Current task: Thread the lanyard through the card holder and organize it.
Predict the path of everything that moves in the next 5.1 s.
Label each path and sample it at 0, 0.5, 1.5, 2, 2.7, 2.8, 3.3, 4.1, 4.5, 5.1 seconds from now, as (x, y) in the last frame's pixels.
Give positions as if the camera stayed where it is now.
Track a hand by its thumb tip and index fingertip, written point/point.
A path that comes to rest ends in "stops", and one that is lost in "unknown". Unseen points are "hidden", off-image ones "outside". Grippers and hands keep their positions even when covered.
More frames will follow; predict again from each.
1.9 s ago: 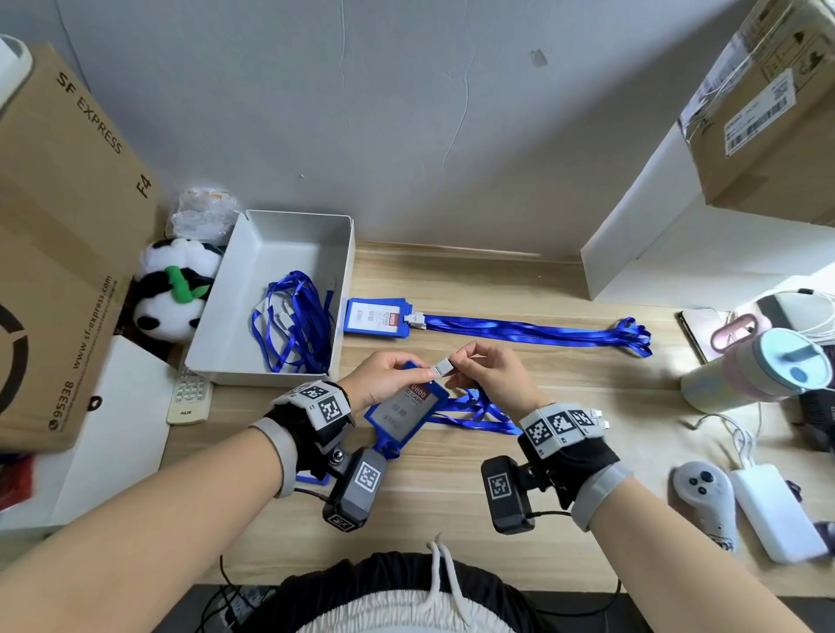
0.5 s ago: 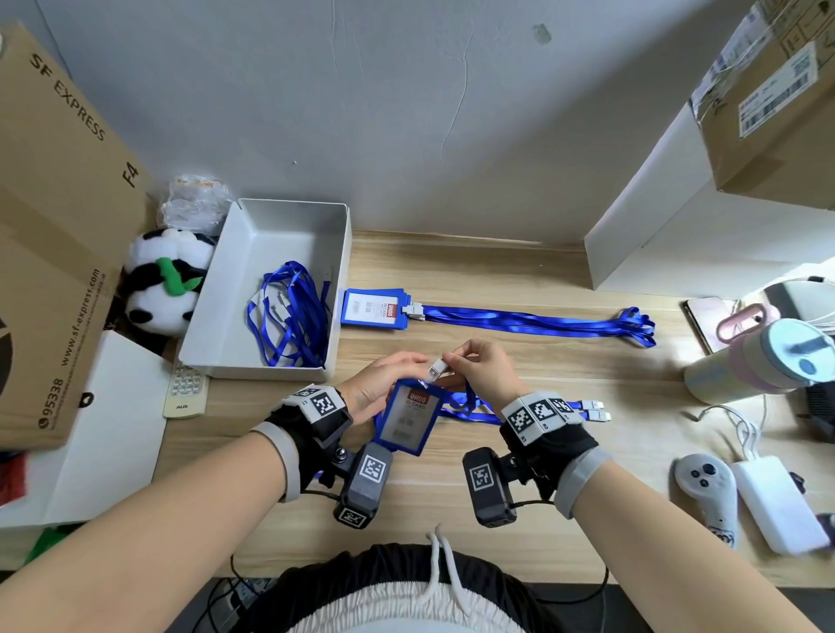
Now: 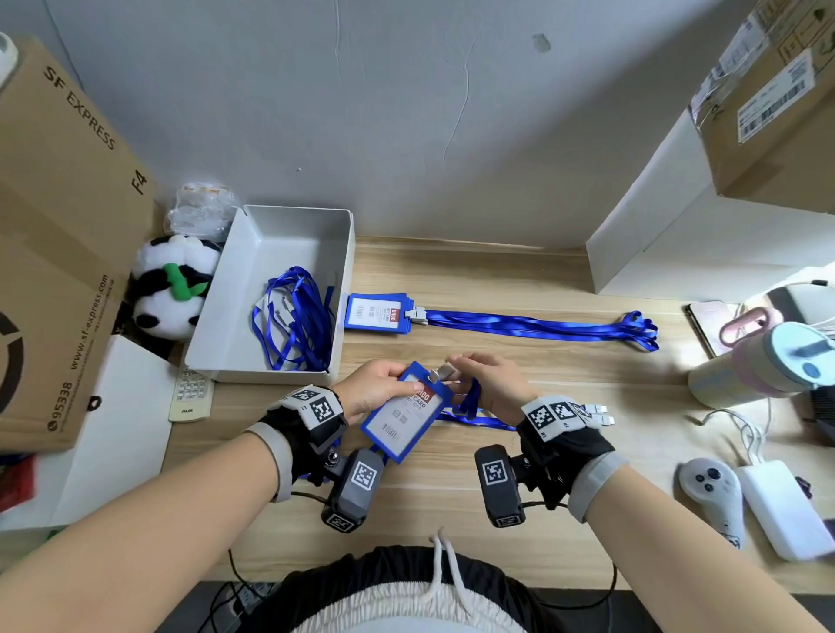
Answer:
blue card holder: (406, 412) (403, 414) (397, 406) (400, 405) (398, 407) (398, 408) (391, 406) (322, 425) (296, 447) (292, 452)
blue lanyard: (470, 398) (472, 404) (472, 402) (479, 411) (468, 409) (469, 410) (466, 408) (393, 318) (292, 233) (339, 312)
left hand: (422, 386)/(430, 383) (425, 387)/(424, 374) (417, 382)/(435, 356) (419, 382)/(437, 356) (429, 363)/(433, 373) (429, 361)/(432, 373) (421, 362)/(420, 369) (328, 378)/(331, 393) (307, 411)/(303, 417) (291, 411)/(300, 415)
right hand: (450, 359)/(447, 363) (433, 370)/(437, 374) (436, 372)/(438, 376) (435, 384)/(439, 382) (435, 359)/(428, 368) (438, 359)/(430, 372) (430, 372)/(433, 368) (374, 270)/(362, 285) (265, 184)/(248, 191) (346, 304)/(339, 307)

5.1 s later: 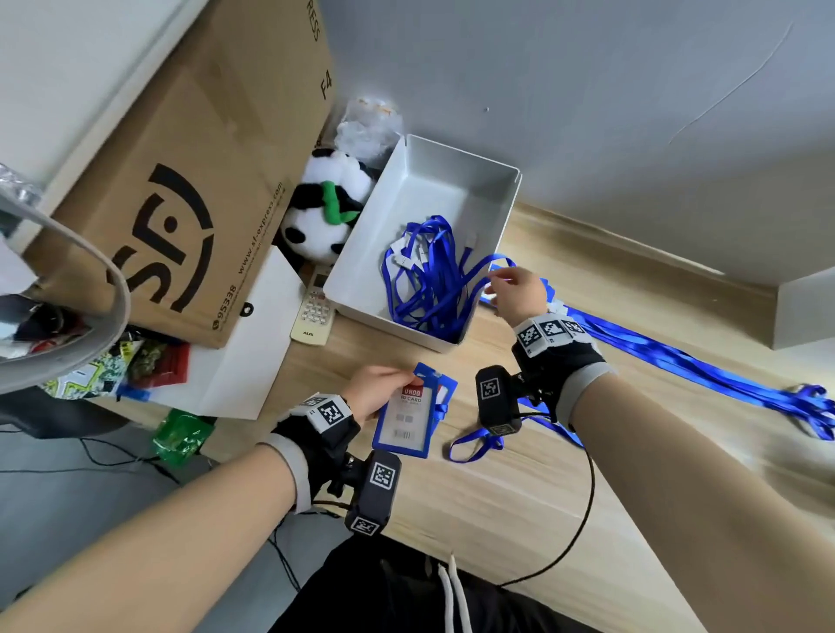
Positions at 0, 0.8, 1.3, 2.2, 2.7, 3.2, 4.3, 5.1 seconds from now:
blue card holder: (407, 416) (425, 408) (472, 428) (576, 452) (580, 455) (566, 428) stops
blue lanyard: (475, 281) (458, 261) (408, 259) stops
blue lanyard: (485, 441) (485, 441) (485, 441) (649, 469) (655, 482) (679, 459) (632, 445) (626, 449)
left hand: (416, 375)/(421, 381) (433, 366)/(442, 376) (496, 400)/(498, 401) (584, 428)/(601, 433) (590, 433)/(602, 431) (581, 404)/(599, 412) (602, 392)/(595, 406) (598, 395)/(581, 407)
right hand: (496, 279)/(485, 279) (477, 237)/(476, 233) (604, 361)/(597, 366) (729, 494)/(713, 514) (730, 505)/(728, 511) (703, 404)/(688, 414) (615, 381)/(618, 400) (607, 386)/(611, 405)

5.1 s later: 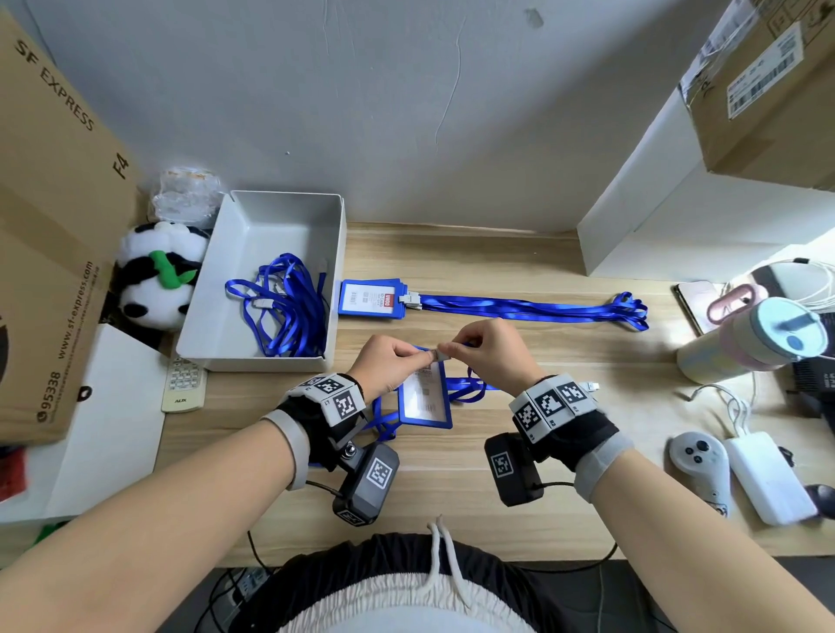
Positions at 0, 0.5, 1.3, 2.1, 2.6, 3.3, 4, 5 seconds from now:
blue card holder: (424, 390) (428, 391) (433, 386) (412, 398) (417, 398) (411, 394) (426, 366) (414, 296)
blue lanyard: (467, 386) (461, 390) (470, 387) (478, 390) (482, 393) (474, 395) (452, 392) (490, 389)
left hand: (437, 352)/(432, 368) (432, 357)/(431, 364) (432, 348)/(437, 356) (423, 370)/(430, 360) (430, 370)/(437, 362) (425, 365)/(429, 364) (414, 365)/(410, 356) (388, 290)/(395, 298)
right hand: (438, 341)/(449, 356) (431, 348)/(443, 363) (441, 340)/(450, 349) (452, 368)/(456, 372) (455, 370)/(458, 378) (443, 363)/(446, 379) (468, 337)/(465, 345) (474, 413)/(486, 418)

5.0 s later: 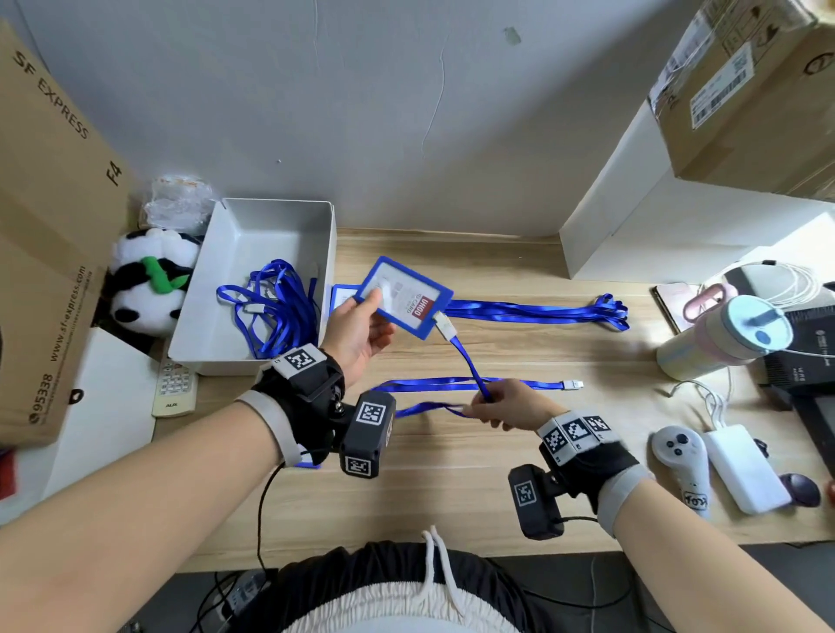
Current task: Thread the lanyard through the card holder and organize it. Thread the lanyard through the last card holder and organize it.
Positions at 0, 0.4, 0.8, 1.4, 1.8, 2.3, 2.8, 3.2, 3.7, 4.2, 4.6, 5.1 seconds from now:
blue card holder: (403, 296) (370, 291) (358, 296) (362, 300) stops
blue card holder: (308, 459) (308, 459) (308, 459) (308, 459) (308, 459) (308, 459) (308, 459) (308, 459) (306, 428) (322, 440) (372, 419) (417, 353)
blue lanyard: (478, 385) (517, 320) (512, 321) (504, 334) (498, 337) (505, 334) (508, 327) (518, 325) stops
blue lanyard: hidden hidden hidden hidden hidden hidden (317, 425) (315, 426) (311, 428) (325, 436) (370, 419) (455, 344)
left hand: (378, 291)/(385, 298) (343, 283)/(354, 293) (362, 315)/(357, 310) (362, 311)/(372, 313) (360, 315)/(369, 322) (362, 316)/(368, 322) (361, 309)/(372, 329) (369, 348)/(376, 357) (297, 401)/(300, 400) (312, 439)/(317, 430) (363, 404)/(375, 401) (407, 345)/(419, 344)
right hand: (463, 410)/(475, 414) (576, 324)/(576, 330) (592, 327)/(599, 326) (575, 345)/(576, 340) (580, 334)/(584, 334) (596, 331)/(604, 336) (582, 332)/(585, 328) (497, 342)/(485, 337) (380, 400)/(369, 407) (342, 439)/(336, 437) (383, 421)/(388, 416) (470, 340)/(467, 343)

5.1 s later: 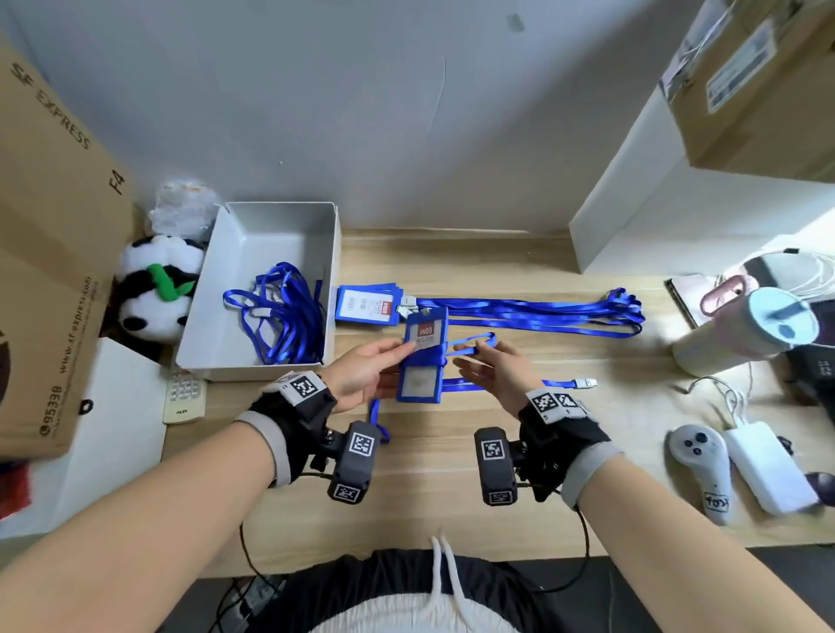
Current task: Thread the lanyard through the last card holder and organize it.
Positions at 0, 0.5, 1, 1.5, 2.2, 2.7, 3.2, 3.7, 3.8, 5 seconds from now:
blue card holder: (424, 355) (394, 344) (422, 370) (416, 357) (417, 389) (423, 394) (423, 398) (427, 404) (426, 403) (419, 410)
blue lanyard: (463, 346) (455, 382) (460, 396) (468, 420) (476, 416) (478, 415) (471, 421) stops
left hand: (414, 348)/(425, 347) (386, 331)/(388, 323) (423, 350)/(434, 343) (410, 339)/(416, 329) (439, 361)/(438, 363) (450, 341)/(454, 354) (447, 349)/(451, 357) (446, 358)/(452, 353) (448, 354)/(451, 354) (436, 390)/(443, 383)
right hand: (478, 341)/(475, 345) (492, 346)/(488, 352) (438, 319)/(441, 352) (460, 318)/(436, 331) (455, 329)/(461, 349) (451, 330)/(459, 345) (446, 336)/(453, 351) (450, 334)/(455, 351) (452, 335)/(456, 354) (457, 346)/(456, 364)

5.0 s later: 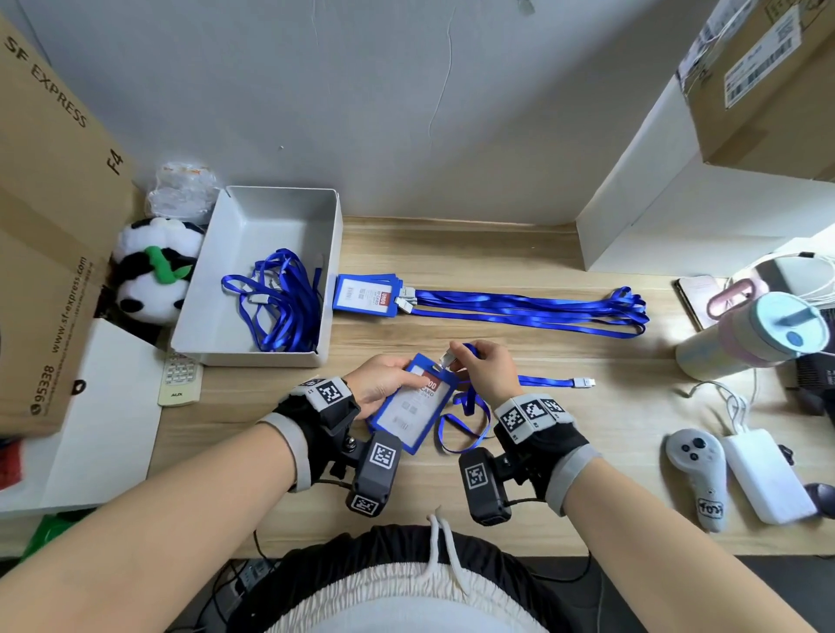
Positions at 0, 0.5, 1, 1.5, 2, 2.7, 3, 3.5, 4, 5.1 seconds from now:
blue card holder: (412, 403) (402, 399) (395, 401) (401, 405) (392, 403) (357, 392) (328, 408) (310, 414) (292, 426) (395, 404)
blue lanyard: (465, 418) (464, 416) (465, 417) (463, 417) (462, 419) (465, 401) (462, 355) (312, 293) (226, 223) (277, 287)
left hand: (429, 384)/(436, 377) (422, 380)/(429, 371) (416, 379)/(420, 369) (418, 386)/(426, 367) (417, 373)/(424, 368) (379, 354)/(377, 355) (345, 368)/(344, 372) (316, 375)/(319, 384) (294, 389)/(301, 394) (404, 384)/(400, 367)
right hand: (452, 341)/(451, 358) (436, 363)/(447, 363) (434, 361)/(444, 356) (434, 371)/(439, 367) (425, 350)/(418, 359) (449, 379)/(451, 377) (466, 337)/(472, 347) (327, 255)/(331, 270) (244, 208)/(240, 212) (543, 406)/(541, 404)

